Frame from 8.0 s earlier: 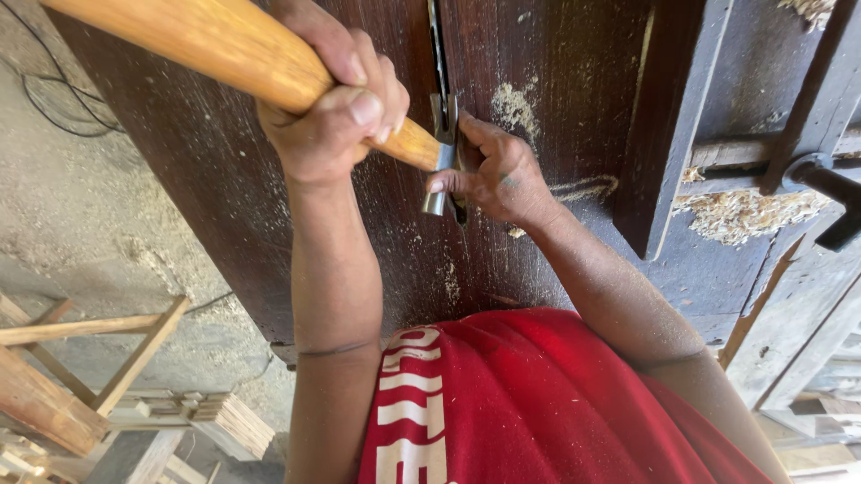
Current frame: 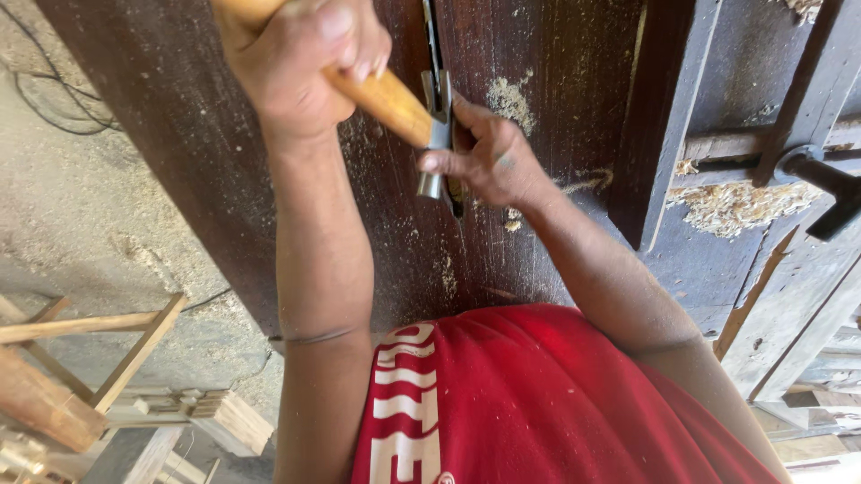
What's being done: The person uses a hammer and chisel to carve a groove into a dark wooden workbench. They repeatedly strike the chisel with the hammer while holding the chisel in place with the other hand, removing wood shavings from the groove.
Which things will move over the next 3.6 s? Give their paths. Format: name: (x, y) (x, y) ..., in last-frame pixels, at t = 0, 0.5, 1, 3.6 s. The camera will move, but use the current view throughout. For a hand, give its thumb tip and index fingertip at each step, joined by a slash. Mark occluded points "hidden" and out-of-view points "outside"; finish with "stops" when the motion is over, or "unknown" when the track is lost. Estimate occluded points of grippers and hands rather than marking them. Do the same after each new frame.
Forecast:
claw hammer with wooden handle: hidden (331, 185) (301, 404) (484, 63)
right hand: (419, 171)/(430, 129) (422, 149)/(438, 45) (442, 247)/(462, 193) (421, 209)/(427, 81)

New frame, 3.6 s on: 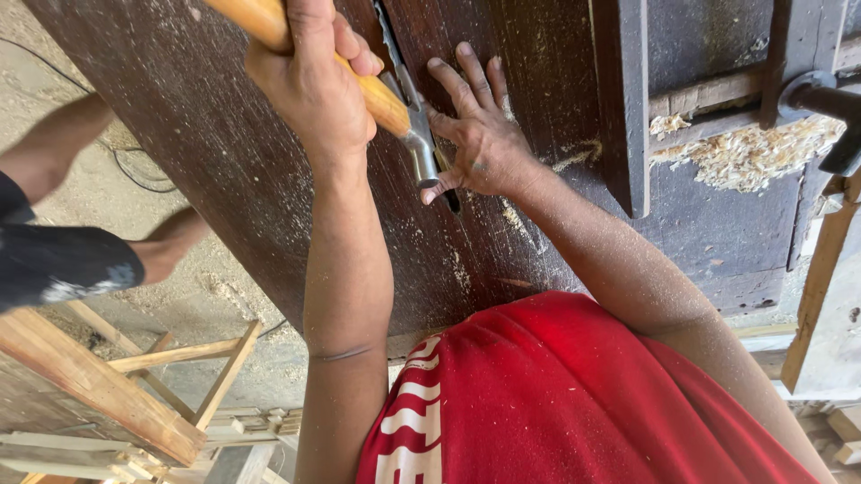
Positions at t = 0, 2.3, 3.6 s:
claw hammer with wooden handle: (336, 74) (172, 205) (307, 353)
left hand: outside (105, 74)/(152, 110) (306, 354)/(275, 342)
right hand: (409, 214)/(401, 94) (403, 215)/(370, 80) (510, 362)/(536, 323)

